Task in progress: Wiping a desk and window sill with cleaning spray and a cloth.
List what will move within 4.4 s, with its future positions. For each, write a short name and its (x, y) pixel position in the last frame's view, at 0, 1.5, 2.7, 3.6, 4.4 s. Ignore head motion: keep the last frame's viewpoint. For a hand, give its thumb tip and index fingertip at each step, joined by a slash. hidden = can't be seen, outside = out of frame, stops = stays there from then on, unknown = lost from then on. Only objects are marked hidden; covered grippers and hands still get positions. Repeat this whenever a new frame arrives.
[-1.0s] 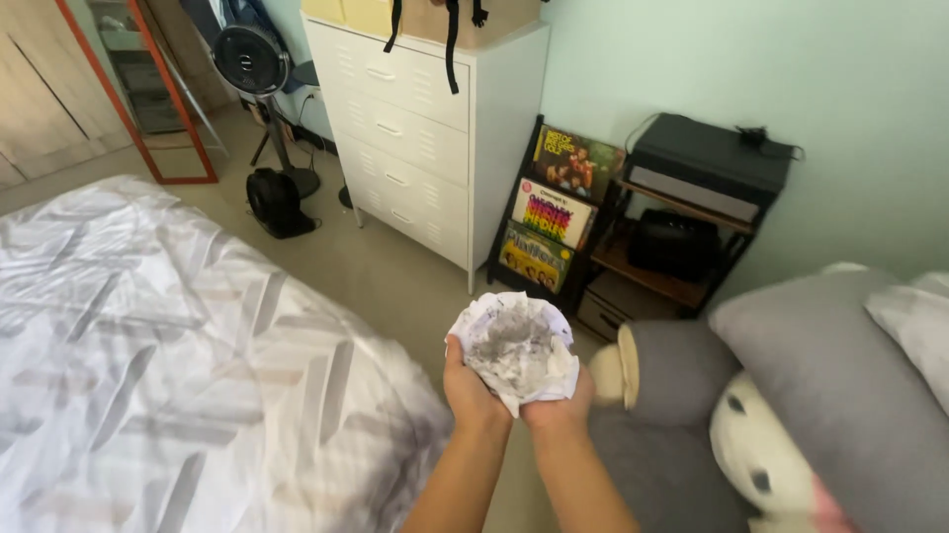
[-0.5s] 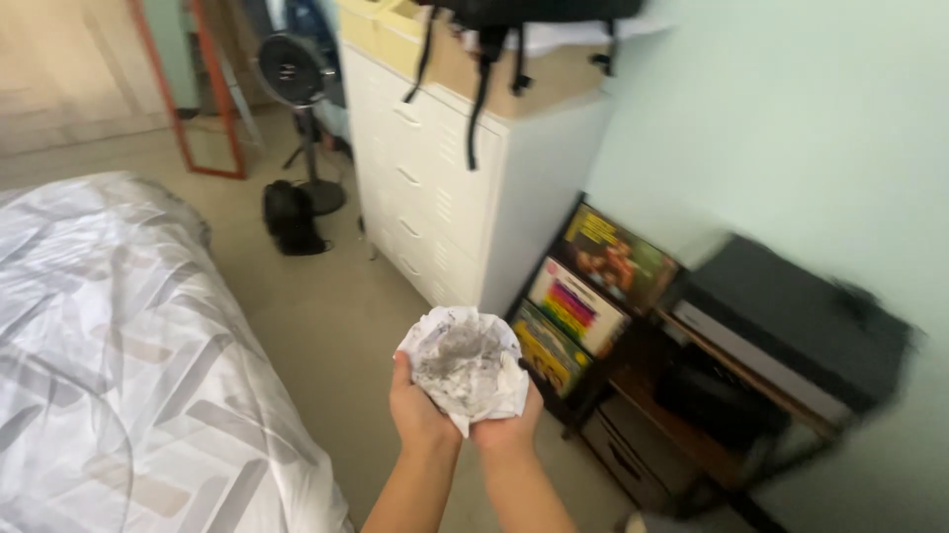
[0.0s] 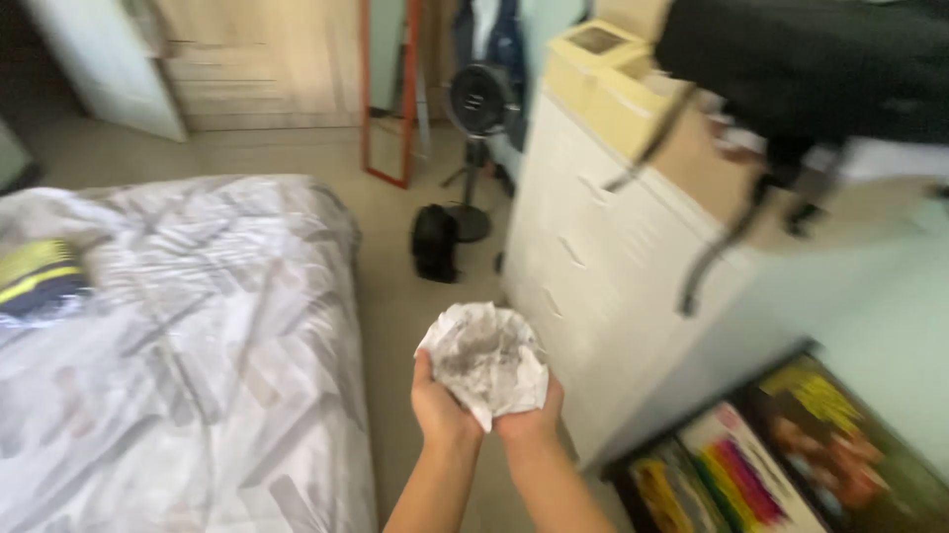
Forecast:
crumpled white paper with dust: (483, 361) (203, 201) (228, 193) (212, 182) (179, 166)
left hand: (420, 351)/(446, 325) (153, 206)/(164, 187) (186, 198)/(189, 180) (178, 197)/(176, 179) (140, 179)/(141, 163)
right hand: (536, 352)/(510, 327) (237, 189)/(218, 186) (252, 180)/(237, 179) (230, 164)/(206, 167) (193, 145)/(172, 147)

